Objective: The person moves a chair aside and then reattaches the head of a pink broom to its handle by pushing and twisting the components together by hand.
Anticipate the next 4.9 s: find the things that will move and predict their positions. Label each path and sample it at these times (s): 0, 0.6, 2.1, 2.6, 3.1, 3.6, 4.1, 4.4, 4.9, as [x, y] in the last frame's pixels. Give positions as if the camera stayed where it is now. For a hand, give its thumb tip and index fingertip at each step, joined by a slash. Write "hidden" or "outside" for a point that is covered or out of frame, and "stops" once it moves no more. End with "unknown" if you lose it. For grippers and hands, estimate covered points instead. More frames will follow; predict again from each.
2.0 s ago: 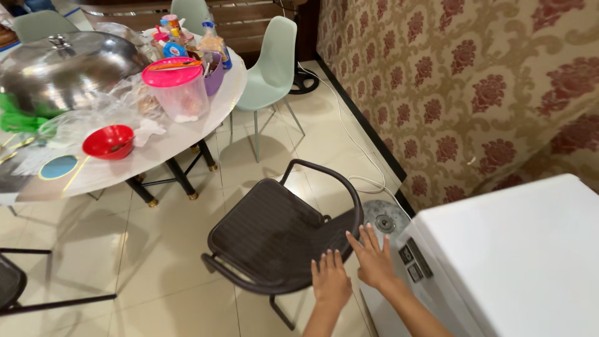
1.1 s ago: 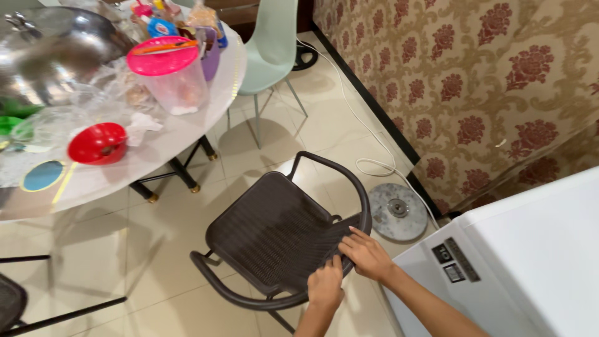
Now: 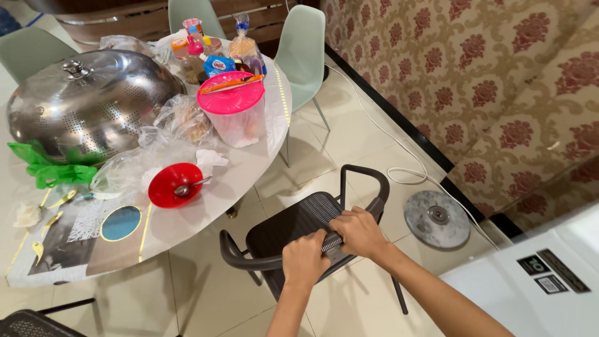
dark mesh armchair: [301, 230] [275, 186] [292, 127] [305, 140] [290, 153] [285, 151] [255, 177] stops
left hand: [317, 251]/[320, 244] [297, 200]/[298, 188] [321, 130]/[322, 123] [352, 140]/[349, 139] [326, 167]/[321, 161] [321, 154]/[305, 146] [270, 203]/[254, 198] [229, 276]/[207, 278] outside
right hand: [340, 237]/[340, 233] [314, 180]/[312, 176] [325, 106]/[327, 102] [350, 118]/[352, 115] [332, 144]/[326, 147] [326, 141]/[305, 139] [274, 201]/[254, 192] [239, 266]/[211, 257] outside

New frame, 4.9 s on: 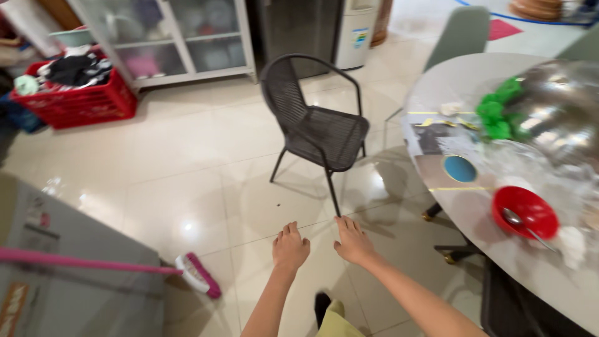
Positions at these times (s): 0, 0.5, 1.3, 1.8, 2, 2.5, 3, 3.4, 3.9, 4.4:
dark mesh armchair: [316, 126] [316, 126] [316, 126] [316, 126] [316, 126] [316, 126] [316, 126] [331, 120] [342, 123] [386, 144]
left hand: [304, 241]/[293, 223] [274, 191]/[265, 177] [286, 117]/[285, 102] [271, 91]/[278, 77] [272, 84]/[282, 68] [293, 73]/[301, 66] [300, 67]/[310, 65] [288, 66]/[298, 68] [307, 67]/[309, 68] [346, 90]/[352, 92]
right hand: [337, 245]/[338, 217] [321, 190]/[325, 168] [296, 120]/[304, 102] [276, 94]/[292, 80] [276, 89]/[294, 77] [293, 82]/[310, 78] [280, 66]/[302, 73] [285, 77]/[294, 75] [296, 84]/[303, 83] [343, 110]/[347, 107]

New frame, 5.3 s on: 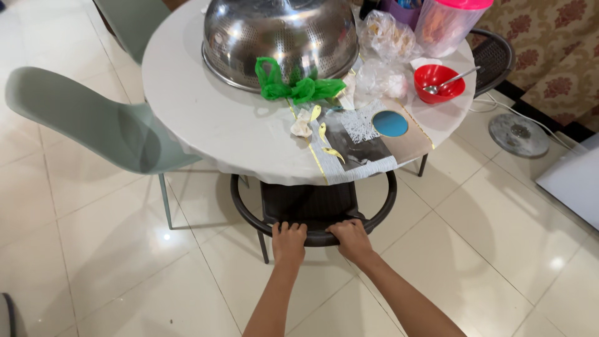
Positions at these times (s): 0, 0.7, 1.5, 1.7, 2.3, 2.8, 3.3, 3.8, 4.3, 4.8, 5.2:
dark mesh armchair: [311, 204] [338, 184] stops
left hand: [296, 245]/[302, 232] [322, 288]/[310, 254] outside outside outside outside outside outside outside outside outside
right hand: [343, 239]/[328, 232] [383, 308]/[395, 268] outside outside unknown

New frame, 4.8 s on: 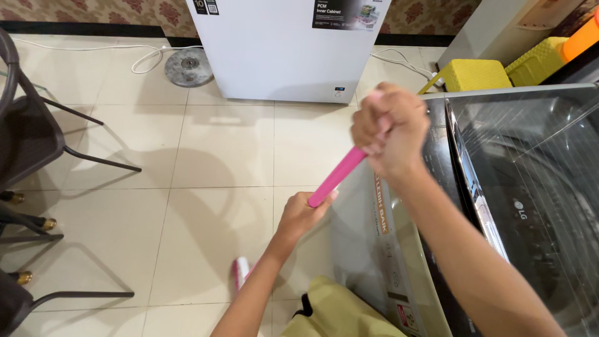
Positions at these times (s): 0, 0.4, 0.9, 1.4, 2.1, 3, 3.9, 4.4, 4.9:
pink broom: [318, 198] [296, 210] [261, 246] [304, 144] [300, 81] outside outside outside outside
left hand: [335, 195]/[315, 219] [330, 198]/[306, 224] [290, 237]/[285, 251] [320, 152]/[299, 175] [308, 98]/[297, 115] [293, 3]/[284, 24] outside outside outside
right hand: [376, 95]/[394, 124] [282, 106]/[319, 156] [199, 205]/[230, 222] [382, 17]/[401, 48] outside/[350, 1] outside outside outside outside

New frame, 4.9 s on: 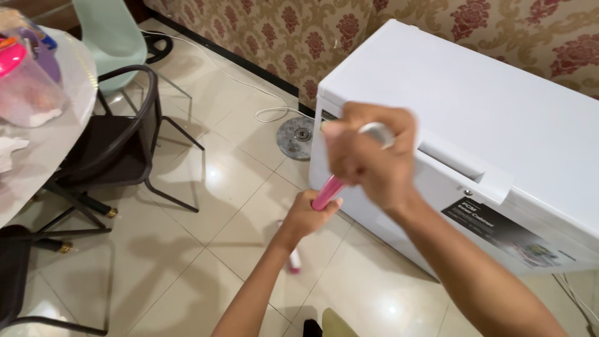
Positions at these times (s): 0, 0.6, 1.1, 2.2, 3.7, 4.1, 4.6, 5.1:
pink broom: [322, 200] [270, 220] [297, 227] [276, 202] [253, 71] [228, 107] [227, 81] [222, 97]
left hand: [339, 200]/[324, 215] [296, 215]/[284, 226] [319, 222]/[306, 234] [290, 210]/[283, 218] [279, 91]/[272, 102] [248, 131]/[242, 140] [259, 103]/[248, 118] [240, 120]/[239, 129]
right hand: [343, 127]/[370, 159] [269, 137]/[299, 165] [278, 204]/[302, 209] [302, 132]/[326, 150] outside/[222, 5] [222, 33]/[238, 40] outside/[193, 7] [221, 8]/[238, 20]

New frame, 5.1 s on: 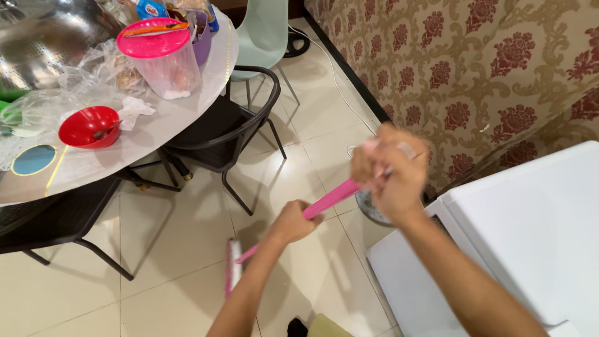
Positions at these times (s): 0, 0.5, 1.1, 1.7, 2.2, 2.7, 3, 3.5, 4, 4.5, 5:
pink broom: [314, 210] [347, 207] [354, 199] [328, 208] [394, 161] [407, 154] [434, 142] [411, 178] [307, 181] [238, 236] [184, 277]
left hand: [321, 216]/[315, 220] [366, 214]/[346, 222] [366, 206]/[351, 213] [336, 213]/[328, 220] [395, 171]/[388, 175] [397, 165]/[395, 165] [422, 156]/[416, 155] [413, 190]/[407, 184] [316, 192]/[307, 194] [257, 221]/[251, 239] [204, 248]/[193, 250]
right hand: [373, 147]/[389, 170] [346, 158]/[368, 171] [419, 117]/[430, 145] [361, 166]/[378, 176] [454, 90]/[470, 108] [457, 106]/[468, 113] [527, 86]/[545, 98] [451, 162]/[463, 161] [340, 134]/[354, 146] [159, 162]/[210, 168] [90, 283]/[152, 270]

